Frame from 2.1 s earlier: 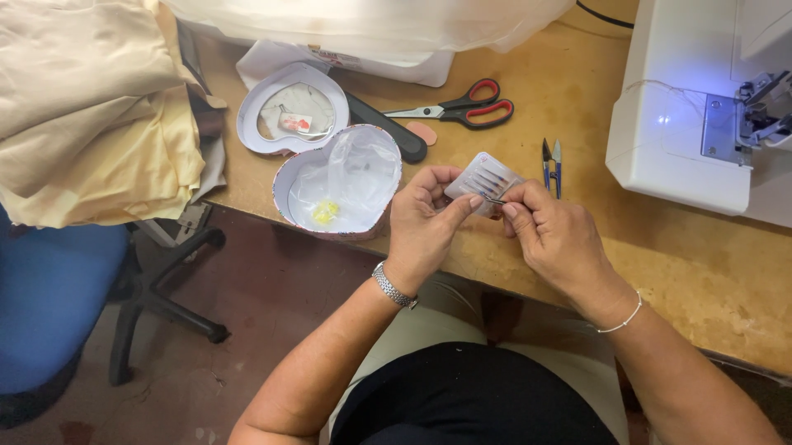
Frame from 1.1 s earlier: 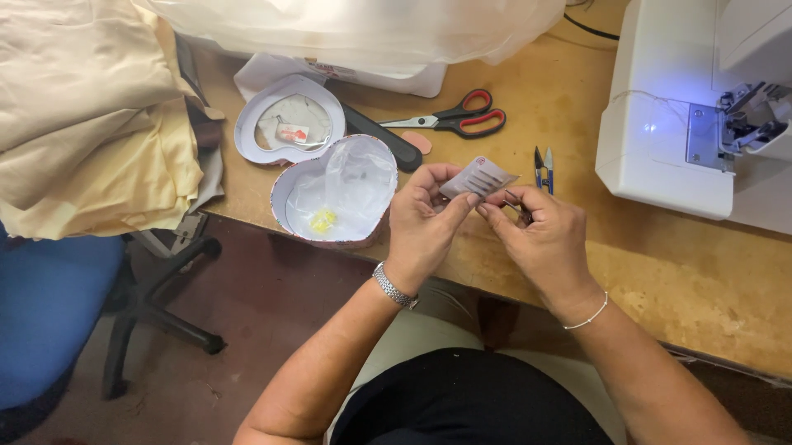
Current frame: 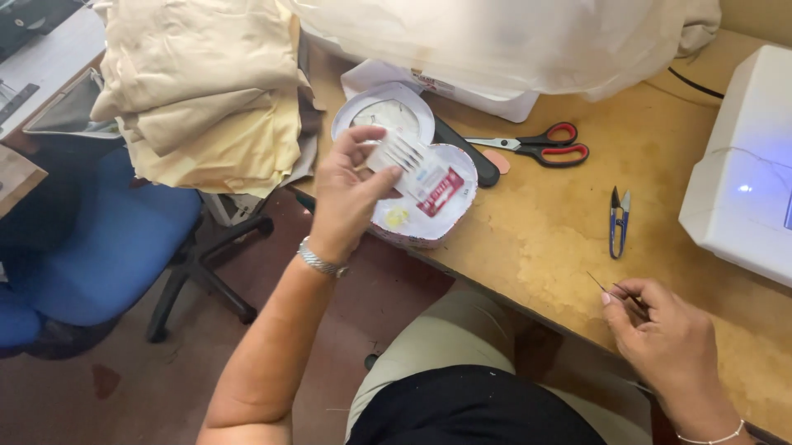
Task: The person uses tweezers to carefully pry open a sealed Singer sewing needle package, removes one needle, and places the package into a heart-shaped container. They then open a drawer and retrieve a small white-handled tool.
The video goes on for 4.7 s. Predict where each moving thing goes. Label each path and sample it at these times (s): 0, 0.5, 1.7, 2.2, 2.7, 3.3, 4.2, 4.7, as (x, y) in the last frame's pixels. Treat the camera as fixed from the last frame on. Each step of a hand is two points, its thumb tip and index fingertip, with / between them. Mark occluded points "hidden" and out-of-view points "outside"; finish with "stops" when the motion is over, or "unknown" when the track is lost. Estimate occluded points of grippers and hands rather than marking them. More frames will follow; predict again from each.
Singer needle package: (418, 172) (438, 208) (474, 187) stops
metal tweezers: (632, 300) (628, 308) (663, 340) (653, 338) (680, 337) (693, 343) (712, 377) (710, 406)
sewing machine needle: (596, 282) (589, 282) (645, 322) (635, 311) (660, 305) (726, 327) hidden hidden
heart-shaped lid with clear window: (385, 117) (385, 117) (368, 116) (426, 187) (413, 163) stops
heart-shaped container base: (427, 198) (427, 198) (427, 198) (437, 210) (419, 184) (410, 178) stops
left hand: (401, 167)/(386, 137) (401, 194)/(406, 199) (325, 99)/(331, 89) (369, 217)/(410, 212) (401, 225)/(406, 187) (723, 338)/(775, 333) (725, 223)/(732, 222) (708, 229)/(716, 228)
right hand: (610, 300)/(620, 294) (603, 299)/(611, 301) (655, 334)/(663, 332) (649, 332)/(659, 332) (675, 326)/(683, 325) (692, 341)/(707, 341) (726, 387)/(710, 353) (682, 390)/(699, 351)

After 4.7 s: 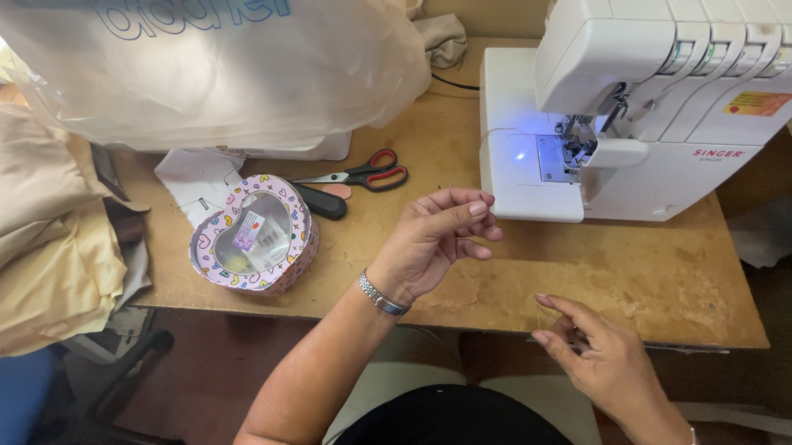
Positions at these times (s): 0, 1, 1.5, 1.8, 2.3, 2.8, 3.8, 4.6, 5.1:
metal tweezers: (575, 337) (531, 277) stops
dark fabric pouch with white trim: hidden (635, 340) (608, 345) (602, 371) (594, 365) (598, 363) (606, 383) (608, 382) (600, 382)
left hand: (482, 209)/(490, 205) (364, 282)/(367, 275) (404, 266)/(401, 265) (392, 262)/(391, 261) (390, 270)/(391, 268) (391, 273)/(392, 269) (389, 271)/(390, 267) (393, 264)/(393, 259) (388, 263)/(388, 259)
right hand: (541, 338)/(541, 300) (562, 377)/(566, 359) (592, 356)/(595, 350) (586, 375)/(601, 379) (561, 340)/(572, 342) (581, 357)/(586, 360) (630, 384)/(629, 392) (644, 351)/(632, 348) (604, 366)/(609, 361)

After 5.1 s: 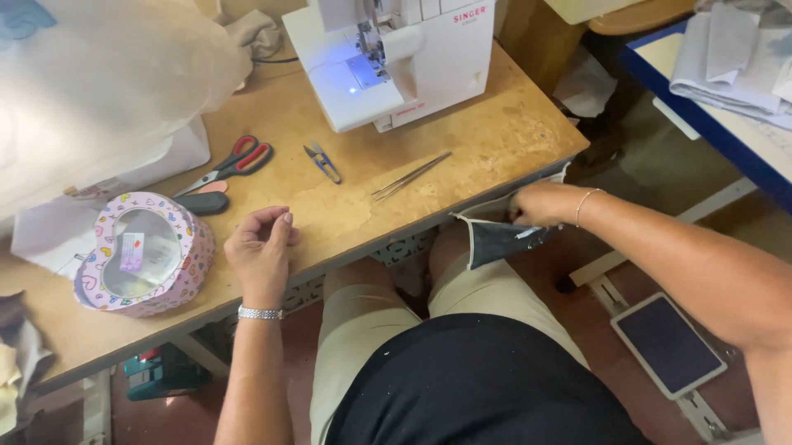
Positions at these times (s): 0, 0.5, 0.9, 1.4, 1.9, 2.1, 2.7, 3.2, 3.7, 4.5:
dark fabric pouch with white trim: (507, 232) (505, 230) (508, 230) (495, 222) (491, 219) (491, 219) (478, 219) (504, 231) (499, 226) (493, 215)
small silver and red flashlight: hidden hidden hidden hidden (497, 180) (474, 148) stops
green-handled seam ripper: hidden hidden hidden hidden (521, 173) (494, 139) (460, 113) stops
right hand: (513, 226)/(518, 223) (518, 231)/(520, 227) (519, 234)/(518, 237) (510, 222)/(509, 215) (515, 198)/(510, 189) (486, 164)/(486, 142) (480, 223)/(494, 225) (509, 234)/(514, 226) (510, 224)/(517, 226) (514, 157)/(508, 163)

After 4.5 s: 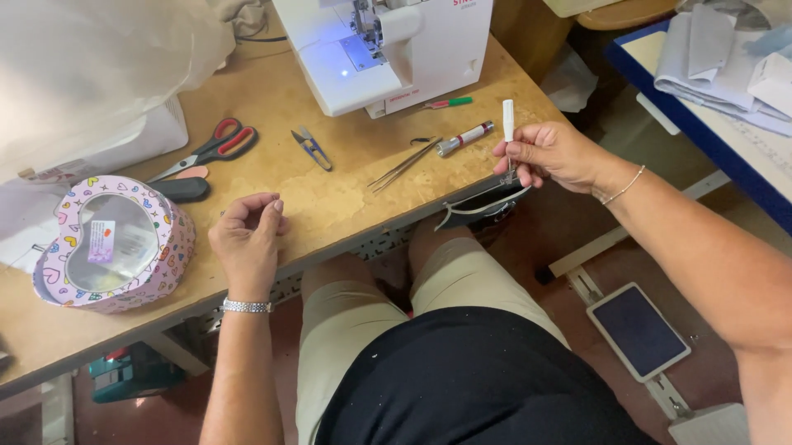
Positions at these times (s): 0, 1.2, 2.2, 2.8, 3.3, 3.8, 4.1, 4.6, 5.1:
dark fabric pouch with white trim: (483, 206) (483, 204) (486, 196) (486, 196) (486, 196) (486, 196) (495, 205) (488, 183) (495, 221)
small red-handled screwdriver: hidden hidden (436, 94) (390, 71) (516, 112) (501, 182) (497, 197) (470, 108) (448, 91)
left hand: (277, 202)/(275, 198) (282, 208)/(280, 203) (282, 219)/(281, 216) (285, 221)/(284, 218) (275, 213)/(273, 214) stops
right hand: (504, 148)/(498, 154) (506, 200)/(506, 208) (460, 111)/(441, 112) (398, 99)/(405, 83) (518, 138)/(520, 127) (508, 193)/(508, 190) (500, 209)/(504, 207) (478, 122)/(475, 109) (495, 217)/(517, 231)

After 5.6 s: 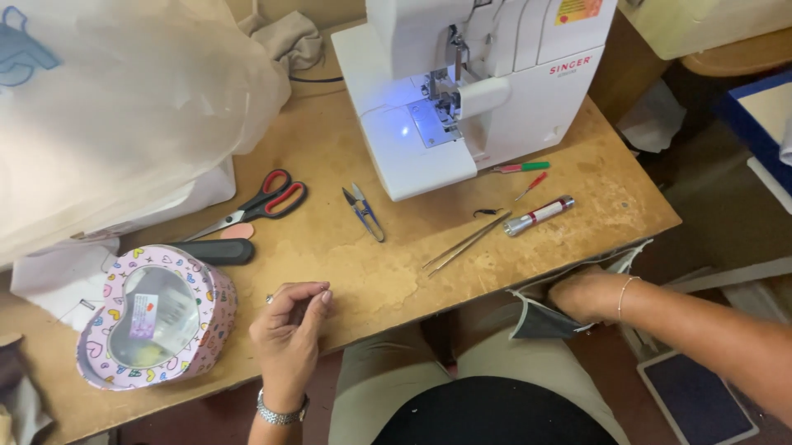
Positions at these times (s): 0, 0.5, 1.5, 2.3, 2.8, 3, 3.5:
dark fabric pouch with white trim: (557, 308) (552, 301) (561, 273) stops
small white-handled screwdriver: hidden (570, 290) (546, 167) (490, 109) (590, 189) (562, 185) (534, 185)
left hand: (327, 295)/(326, 290) (328, 296)/(326, 292) (332, 297)/(329, 293) (332, 297)/(332, 294) (337, 289)/(338, 285) (350, 272)/(368, 256) (354, 265)/(366, 246)
right hand: (571, 290)/(550, 293) (586, 295)/(573, 293) (527, 182)/(545, 167) (478, 115)/(499, 112) (584, 195)/(601, 174) (586, 185)/(562, 179) (563, 197)/(547, 186)

